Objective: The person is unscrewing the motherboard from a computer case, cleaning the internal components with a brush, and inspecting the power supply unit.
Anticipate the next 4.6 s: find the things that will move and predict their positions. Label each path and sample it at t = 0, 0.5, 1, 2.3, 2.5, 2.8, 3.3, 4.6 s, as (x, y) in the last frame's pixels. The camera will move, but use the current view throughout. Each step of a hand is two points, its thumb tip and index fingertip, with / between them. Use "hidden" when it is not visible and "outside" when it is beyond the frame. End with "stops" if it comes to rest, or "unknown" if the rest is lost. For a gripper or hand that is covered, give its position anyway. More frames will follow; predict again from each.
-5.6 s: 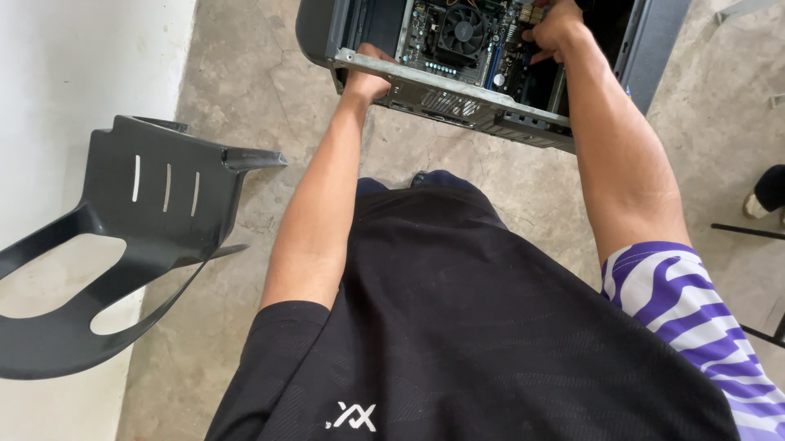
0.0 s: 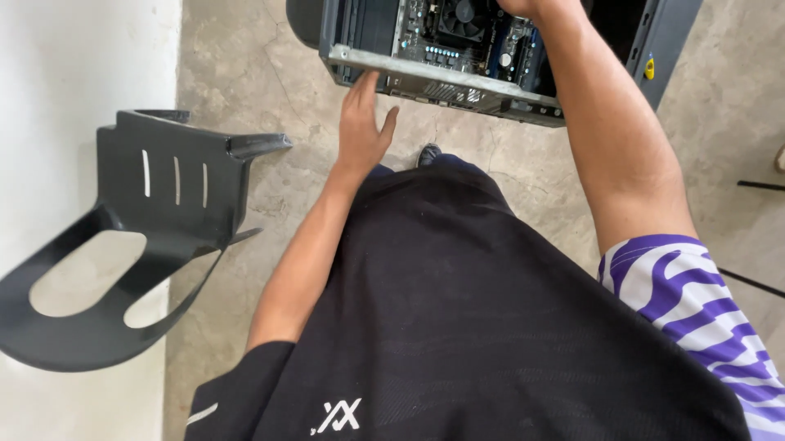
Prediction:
left hand: (396, 107)/(381, 71) outside (499, 3)/outside (500, 18)/(459, 5) outside/(451, 6) outside/(436, 19) (464, 4)/(434, 19) outside

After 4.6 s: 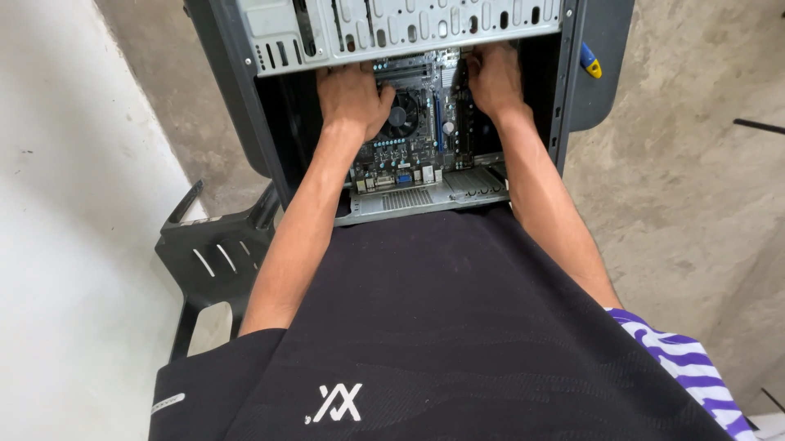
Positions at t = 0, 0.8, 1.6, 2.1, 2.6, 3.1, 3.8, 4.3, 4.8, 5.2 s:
long orange-handled screwdriver: hidden hidden hidden outside outside outside outside outside (599, 102) (587, 195)
small metal screw: hidden hidden hidden hidden hidden hidden hidden hidden (407, 57) (404, 149)
left hand: (390, 79)/(365, 71) (407, 77)/(363, 67) (412, 123)/(395, 81) (413, 135)/(401, 101) (387, 41)/(400, 13) outside outside outside (412, 82)/(422, 59) (391, 157)/(397, 133)
right hand: (473, 60)/(466, 64) (458, 104)/(460, 59) outside outside outside outside outside outside (676, 100)/(611, 91) (648, 216)/(592, 191)

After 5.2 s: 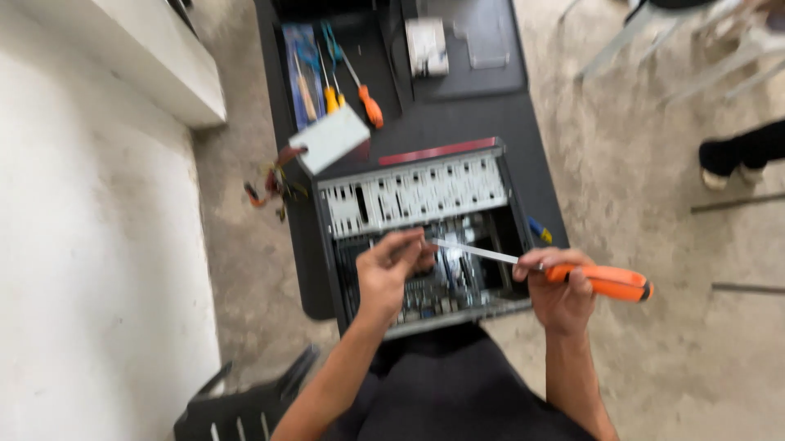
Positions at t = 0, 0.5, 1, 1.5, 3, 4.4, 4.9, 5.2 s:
long orange-handled screwdriver: (542, 266) (555, 266) (600, 250) (595, 257) (547, 256) (502, 239) (489, 231) (481, 231)
small metal screw: (426, 239) (444, 241) (486, 235) (481, 240) (464, 231) hidden hidden hidden
left hand: (418, 244)/(421, 230) (440, 245)/(442, 230) (483, 235)/(481, 222) (479, 239)/(479, 229) (461, 227)/(460, 222) (446, 235)/(452, 230) (432, 239)/(447, 241) (428, 239)/(442, 240)
right hand: (580, 269)/(545, 264) (598, 268)/(563, 265) (640, 248)/(604, 246) (621, 264)/(590, 262) (565, 256)/(545, 253) (494, 232)/(488, 233) (476, 225)/(476, 226) (467, 227)/(467, 229)

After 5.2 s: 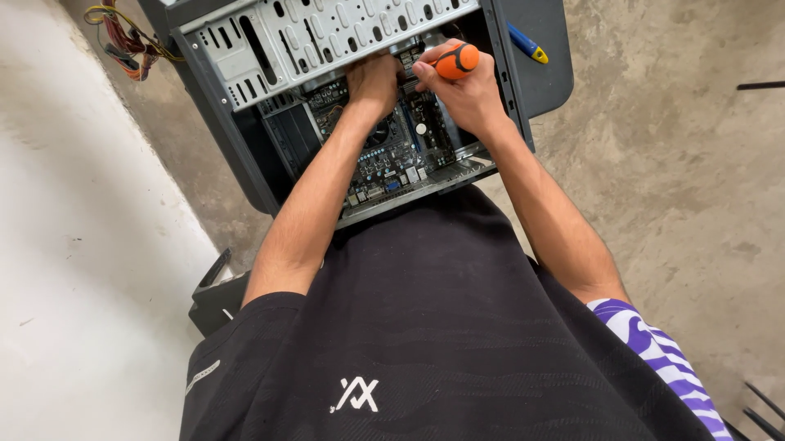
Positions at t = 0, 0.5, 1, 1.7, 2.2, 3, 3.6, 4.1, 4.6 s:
long orange-handled screwdriver: (438, 69) (432, 70) (431, 67) (431, 49) (430, 62) (410, 61) (401, 72) (393, 70) (405, 62)
left hand: (379, 90)/(397, 88) (375, 96)/(397, 89) (371, 100)/(405, 86) (376, 96)/(403, 85) (372, 93)/(383, 51) (411, 83)/(407, 77) (408, 81)/(400, 87) (399, 82)/(398, 87) (413, 85)/(416, 79)
right hand: (416, 66)/(418, 68) (408, 72)/(414, 70) (408, 70)/(413, 67) (408, 49)/(414, 50) (405, 65)/(410, 61) (416, 58)/(403, 27) (402, 72)/(386, 57) (407, 70)/(403, 60) (401, 75)/(412, 53)

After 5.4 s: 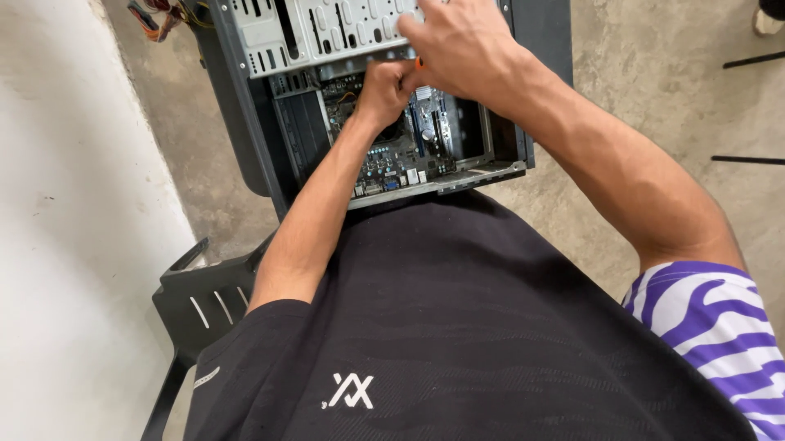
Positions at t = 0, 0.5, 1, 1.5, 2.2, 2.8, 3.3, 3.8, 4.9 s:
long orange-handled screwdriver: (420, 64) (427, 66) (426, 65) (431, 62) (425, 58) (428, 59) (434, 53) (420, 67) (421, 61)
left hand: (420, 81)/(421, 81) (424, 81)/(430, 69) (411, 78)/(401, 63) (405, 77)/(401, 56) (408, 79)/(407, 66) (402, 78)/(435, 40) (411, 67)/(431, 49) (425, 84)/(430, 80) (418, 82)/(425, 82)
right hand: (410, 68)/(417, 39) (437, 64)/(433, 38) (428, 63)/(425, 45) (429, 58)/(439, 32) (451, 51)/(428, 38) (451, 51)/(441, 23) (465, 50)/(466, 41) (433, 55)/(439, 44) (417, 66)/(446, 52)

